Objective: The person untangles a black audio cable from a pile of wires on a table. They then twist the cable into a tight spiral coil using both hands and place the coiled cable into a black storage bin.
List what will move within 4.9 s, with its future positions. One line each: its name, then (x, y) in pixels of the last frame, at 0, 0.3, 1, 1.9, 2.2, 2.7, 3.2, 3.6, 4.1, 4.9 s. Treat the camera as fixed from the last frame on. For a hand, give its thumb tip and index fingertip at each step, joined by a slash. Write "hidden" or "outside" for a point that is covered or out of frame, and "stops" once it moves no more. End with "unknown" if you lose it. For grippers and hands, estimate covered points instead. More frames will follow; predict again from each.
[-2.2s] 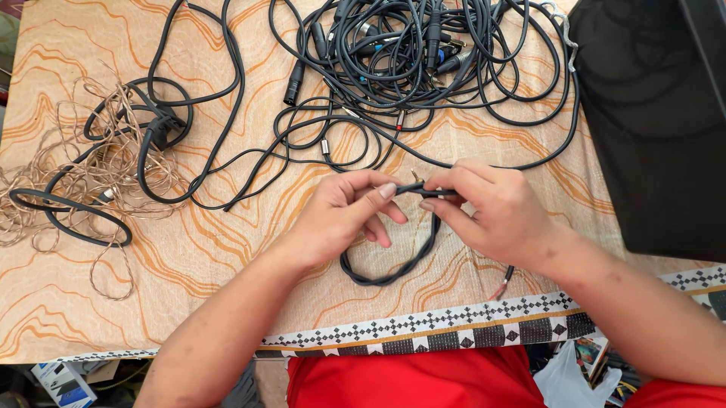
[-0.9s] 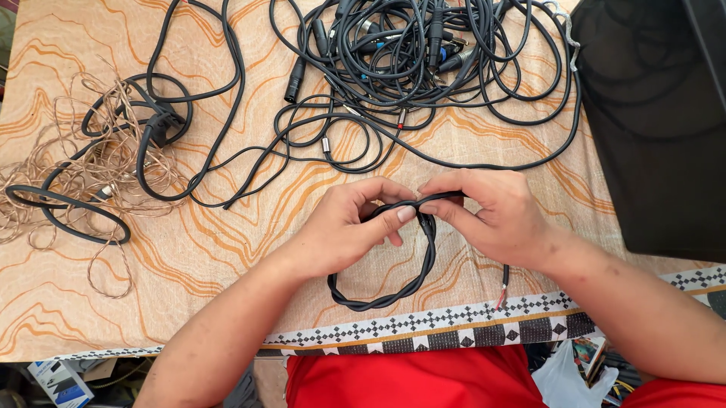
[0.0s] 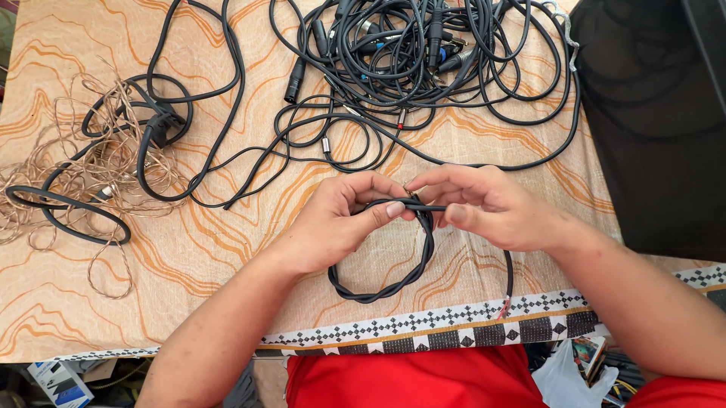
left hand: (400, 210)/(409, 200) (402, 212)/(410, 200) (397, 206)/(402, 193) (381, 179)/(411, 206) (385, 185)/(413, 210) (399, 204)/(412, 203) (397, 208)/(408, 204) (404, 242)/(411, 211) (415, 242)/(414, 223) (415, 232)/(419, 209)
right hand: (451, 210)/(412, 189) (455, 207)/(414, 192) (445, 196)/(451, 176) (430, 244)/(420, 201) (431, 236)/(425, 218) (425, 231)/(421, 211) (427, 223)/(424, 210) (430, 224)/(429, 211) (438, 216)/(429, 216) (438, 211)/(427, 209)

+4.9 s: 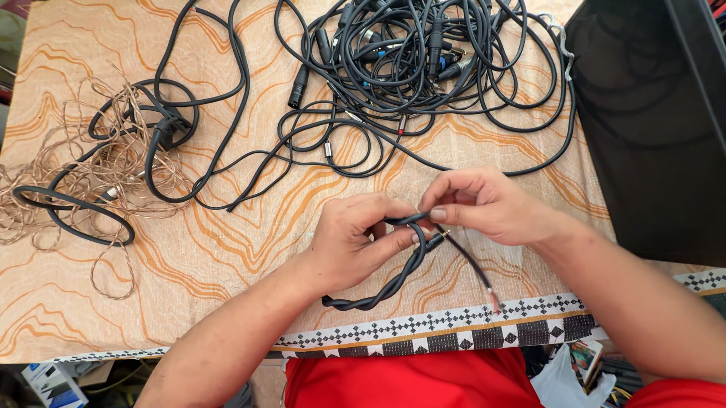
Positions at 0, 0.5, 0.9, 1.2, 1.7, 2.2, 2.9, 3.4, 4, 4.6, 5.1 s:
black twisted audio cable: (386, 262) (374, 250) (377, 257) (383, 246) (385, 233) (388, 232) (390, 229) (395, 229) (393, 226) (387, 228) (407, 240)
left hand: (416, 234)/(419, 211) (397, 205)/(402, 189) (397, 208)/(401, 188) (398, 200)/(402, 182) (385, 192)/(392, 168) (391, 199)/(394, 174) (396, 212)/(405, 202) (381, 210)/(407, 182) (385, 207)/(409, 177) (370, 189)/(398, 182) (384, 203)/(414, 192)
right hand: (437, 214)/(427, 213) (441, 189)/(422, 201) (440, 228)/(434, 194) (418, 239)/(422, 186) (414, 242)/(403, 153) (426, 223)/(422, 167) (434, 208)/(435, 188) (445, 194)/(443, 187) (436, 202)/(446, 194) (448, 196)/(441, 183) (457, 178)/(443, 176)

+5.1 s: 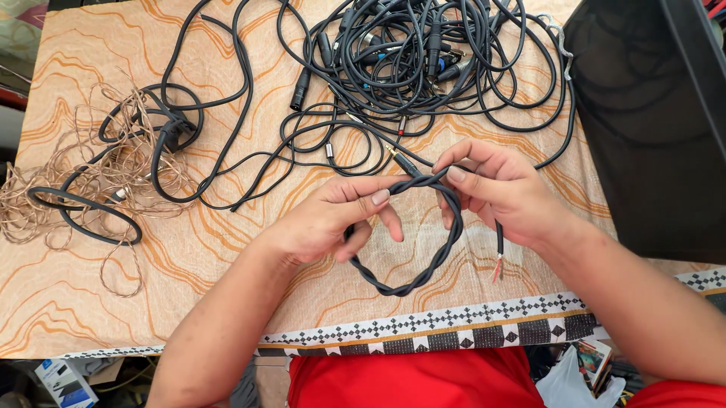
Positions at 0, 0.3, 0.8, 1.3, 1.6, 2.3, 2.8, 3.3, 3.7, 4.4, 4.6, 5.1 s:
black twisted audio cable: (405, 233) (414, 238) (398, 225) (405, 214) (401, 220) (398, 239) (397, 233) (398, 231) (401, 224) stops
left hand: (382, 196)/(412, 186) (380, 196)/(410, 196) (382, 180)/(402, 169) (397, 189)/(410, 167) (391, 184)/(405, 170) (396, 197)/(405, 188) (396, 192)/(401, 181) (384, 186)/(393, 176) (386, 185)/(393, 176) (380, 173)/(390, 168) (380, 173)/(391, 171) (373, 165)/(384, 168)
right hand: (455, 171)/(441, 170) (455, 180)/(438, 176) (440, 207)/(416, 157) (444, 191)/(433, 153) (438, 188)/(431, 169) (432, 196)/(431, 188) (444, 185)/(433, 175) (427, 207)/(426, 177) (435, 200)/(434, 177) (436, 219)/(419, 196) (434, 224)/(416, 196) (431, 214)/(422, 201)

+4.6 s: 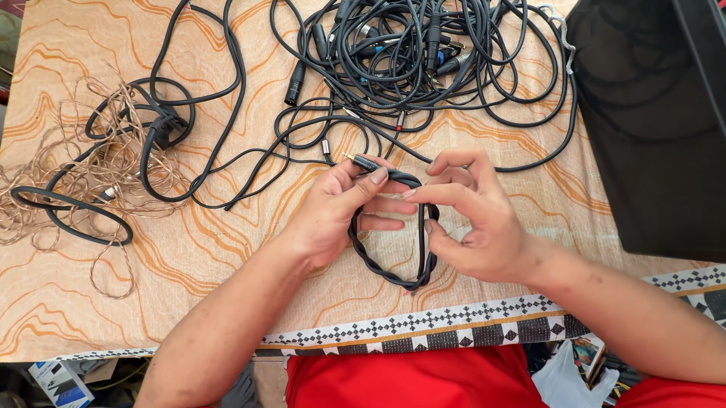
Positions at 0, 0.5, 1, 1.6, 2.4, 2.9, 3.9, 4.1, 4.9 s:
black twisted audio cable: (394, 227) (395, 222) (425, 195) (445, 203) (417, 226) (411, 218) stops
left hand: (378, 171)/(389, 169) (371, 163)/(381, 166) (377, 173)/(385, 165) (388, 213)/(394, 194) (406, 202)/(406, 191) (396, 190)/(398, 179) (396, 191)/(398, 184) (391, 186)/(393, 181) (394, 187)/(395, 189)
right hand: (433, 223)/(415, 195) (430, 213)/(421, 200) (463, 168)/(459, 156) (472, 155)/(471, 138) (438, 181)/(433, 172) (431, 195)/(454, 166) (436, 197)/(432, 170) (453, 198)/(430, 172) (437, 193)/(450, 177)

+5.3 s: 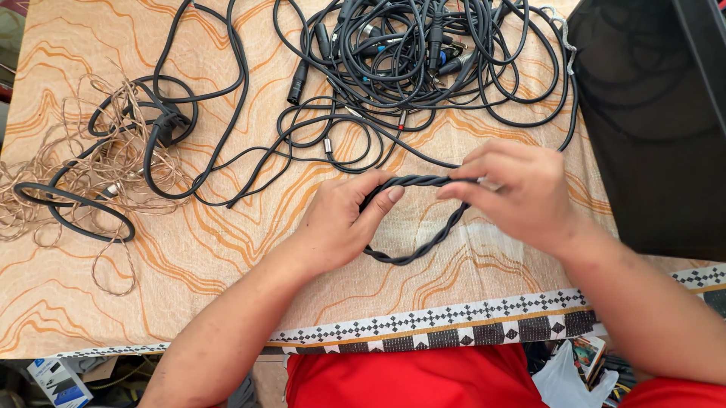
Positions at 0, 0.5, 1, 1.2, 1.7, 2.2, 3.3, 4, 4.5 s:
black twisted audio cable: (413, 218) (418, 227) (419, 221) (415, 217) (406, 208) (407, 213) (405, 205) (417, 192) (408, 177)
left hand: (401, 191)/(397, 182) (398, 195)/(386, 193) (393, 186)/(386, 180) (385, 183)/(378, 178) (372, 170)/(368, 175) (376, 168)/(374, 179) (378, 166)/(381, 189) (373, 189)/(396, 163) (358, 172)/(366, 136)
right hand: (444, 192)/(458, 173) (460, 182)/(453, 175) (461, 160)/(445, 169) (465, 162)/(449, 167) (453, 164)/(454, 156) (457, 172)/(454, 163) (447, 179)/(445, 153) (460, 162)/(461, 141) (455, 172)/(452, 155)

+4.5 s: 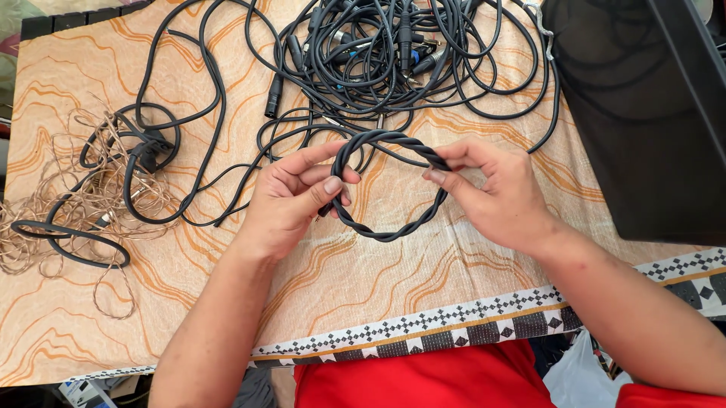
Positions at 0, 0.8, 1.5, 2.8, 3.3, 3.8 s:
left hand: (338, 185)/(345, 147) (360, 196)/(371, 166) (346, 182)/(356, 156) (339, 172)/(352, 151) (343, 174)/(355, 150) (334, 170)/(363, 162)
right hand: (437, 176)/(433, 159) (434, 175)/(430, 163) (442, 159)/(445, 145) (454, 171)/(434, 163) (436, 173)/(416, 147) (431, 164)/(419, 160)

